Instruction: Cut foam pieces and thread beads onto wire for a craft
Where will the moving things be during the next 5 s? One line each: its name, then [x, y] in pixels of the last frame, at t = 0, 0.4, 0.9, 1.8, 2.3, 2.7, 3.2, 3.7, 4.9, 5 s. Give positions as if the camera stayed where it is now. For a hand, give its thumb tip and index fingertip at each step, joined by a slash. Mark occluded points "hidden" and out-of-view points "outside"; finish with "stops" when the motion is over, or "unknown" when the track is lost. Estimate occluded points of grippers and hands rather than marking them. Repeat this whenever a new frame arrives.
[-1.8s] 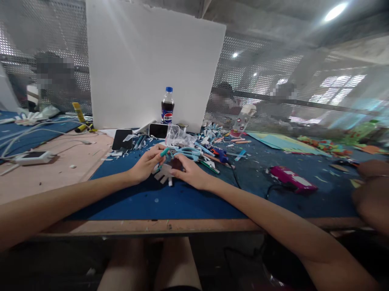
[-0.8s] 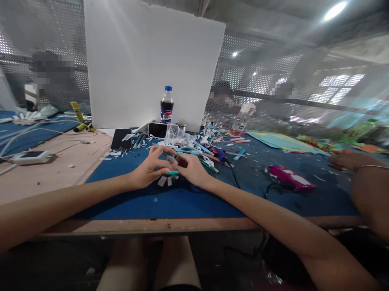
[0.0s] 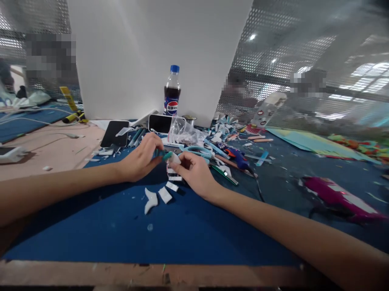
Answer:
white foam fish skeleton on wire: [170, 186] [172, 180] [173, 181] [170, 187] [164, 182] [158, 185] [164, 186] [163, 185] [171, 183] [170, 185]
left hand: [164, 154]/[163, 151] [168, 157]/[164, 151] [163, 161]/[161, 151] [167, 165]/[157, 169] [162, 151]/[160, 156] [163, 154]/[162, 160] [163, 157]/[161, 162] [163, 156]/[163, 161] [167, 171]/[169, 169] [167, 176]/[173, 172]
right hand: [170, 162]/[180, 168] [172, 162]/[180, 164] [171, 161]/[178, 166] [173, 168]/[180, 171] [176, 151]/[176, 167] [174, 151]/[177, 167] [177, 151]/[181, 160] [173, 158]/[168, 156] [179, 148]/[181, 153] [179, 149]/[180, 153]

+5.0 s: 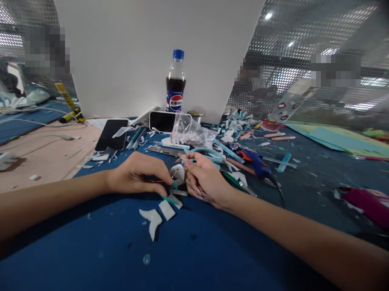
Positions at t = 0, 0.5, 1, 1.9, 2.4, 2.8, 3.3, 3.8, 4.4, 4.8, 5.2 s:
white foam fish skeleton on wire: [170, 203] [172, 201] [169, 199] [165, 200] [164, 204] [153, 206] [153, 209] [137, 205] stops
left hand: [166, 192]/[174, 187] [166, 177]/[183, 172] [166, 174]/[178, 173] [162, 163]/[168, 168] [170, 157]/[165, 162] [173, 165]/[170, 167] [174, 189]/[170, 191] [174, 180]/[169, 182] [174, 178]/[173, 182] [174, 175]/[168, 179] [172, 172]/[166, 178]
right hand: [182, 155]/[184, 160] [181, 155]/[183, 161] [179, 159]/[181, 163] [177, 163]/[180, 161] [182, 156]/[184, 157] [183, 155]/[185, 156] [177, 166]/[174, 160] [185, 160]/[179, 161] [177, 161]/[184, 157] [186, 158]/[187, 156] [203, 165]/[208, 157]

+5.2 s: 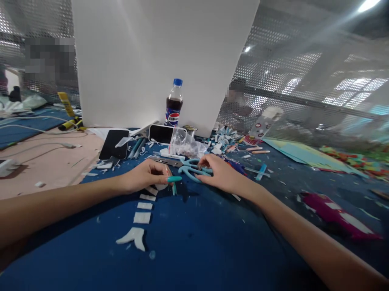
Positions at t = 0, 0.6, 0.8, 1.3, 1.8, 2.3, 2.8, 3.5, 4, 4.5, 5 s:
light blue scissors: [187, 167] [184, 165] [186, 163] [194, 151] [172, 197] [179, 191] [178, 191] [177, 193] [184, 187] [184, 182] [179, 192]
left hand: [173, 180]/[168, 184] [171, 174]/[165, 185] [171, 172]/[164, 183] [166, 168]/[160, 177] [159, 162]/[158, 170] [162, 163]/[156, 172] [161, 163]/[158, 171] [160, 164]/[157, 172] [164, 162]/[159, 171] [164, 162]/[157, 172] [161, 162]/[161, 169]
right hand: [197, 174]/[201, 167] [196, 173]/[197, 168] [203, 167]/[200, 162] [197, 162]/[193, 162] [200, 197]/[178, 230] [192, 184]/[178, 223] [193, 186]/[182, 228] [189, 188]/[180, 227] [195, 191]/[189, 221] [186, 187]/[191, 215] [202, 188]/[186, 226]

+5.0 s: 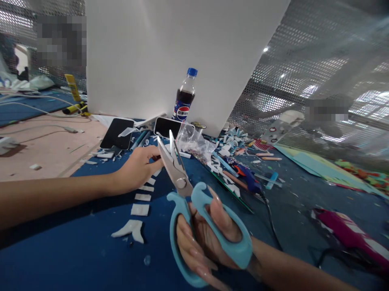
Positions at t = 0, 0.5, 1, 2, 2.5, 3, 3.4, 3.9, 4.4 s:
light blue scissors: [187, 196] [185, 194] [185, 194] [184, 194] [189, 189] [198, 171] [199, 171] [198, 174] [195, 178]
left hand: [166, 158]/[166, 166] [164, 159]/[167, 162] [164, 159]/[166, 163] [164, 159]/[166, 163] [168, 156]/[163, 166] [169, 155]/[168, 164] [170, 160]/[170, 169] [170, 171]/[174, 178] [170, 169]/[173, 177]
right hand: [213, 194]/[190, 236] [205, 186]/[189, 233] [203, 186]/[189, 233] [202, 189]/[188, 231] [206, 192]/[195, 226] [197, 182]/[206, 188] [206, 181]/[209, 174] [205, 183]/[207, 174] [200, 180]/[203, 174]

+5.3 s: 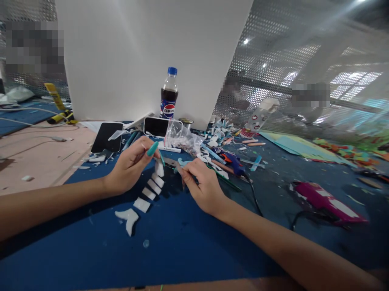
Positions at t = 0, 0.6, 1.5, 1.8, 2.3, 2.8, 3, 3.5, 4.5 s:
white foam fish skeleton on wire: [149, 193] [155, 194] [155, 190] [155, 192] [161, 195] [161, 195] [159, 194] [165, 192] [163, 199]
left hand: [154, 150]/[158, 159] [155, 146]/[159, 152] [165, 157]/[168, 165] [166, 160]/[165, 170] [165, 162]/[168, 171] [165, 161]/[169, 168] [165, 160]/[168, 167] [165, 158]/[164, 166] [164, 157]/[163, 165]
right hand: [182, 169]/[187, 185] [183, 170]/[187, 185] [164, 188]/[177, 157] [168, 183]/[169, 158] [174, 183]/[171, 170] [172, 183]/[173, 172] [171, 185]/[173, 166] [172, 183]/[173, 174] [181, 169]/[183, 186]

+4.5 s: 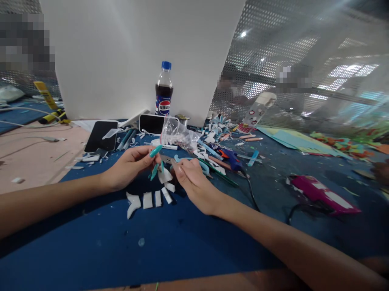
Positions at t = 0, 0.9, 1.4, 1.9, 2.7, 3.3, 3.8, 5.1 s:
blue hot glue gun: [230, 157] [230, 157] [230, 157] [230, 157] [230, 157] [230, 157] [225, 142] [191, 136]
left hand: [158, 154]/[157, 163] [161, 161]/[160, 173] [167, 176]/[163, 187] [167, 174]/[163, 185] [165, 166]/[162, 174] [162, 160]/[162, 171] [159, 161]/[161, 173] [158, 163]/[159, 173]
right hand: [176, 166]/[178, 183] [182, 165]/[177, 167] [180, 168]/[180, 172] [183, 161]/[185, 156] [217, 146]/[237, 139] [222, 151]/[232, 160] [216, 142]/[223, 152] [207, 151]/[212, 143]

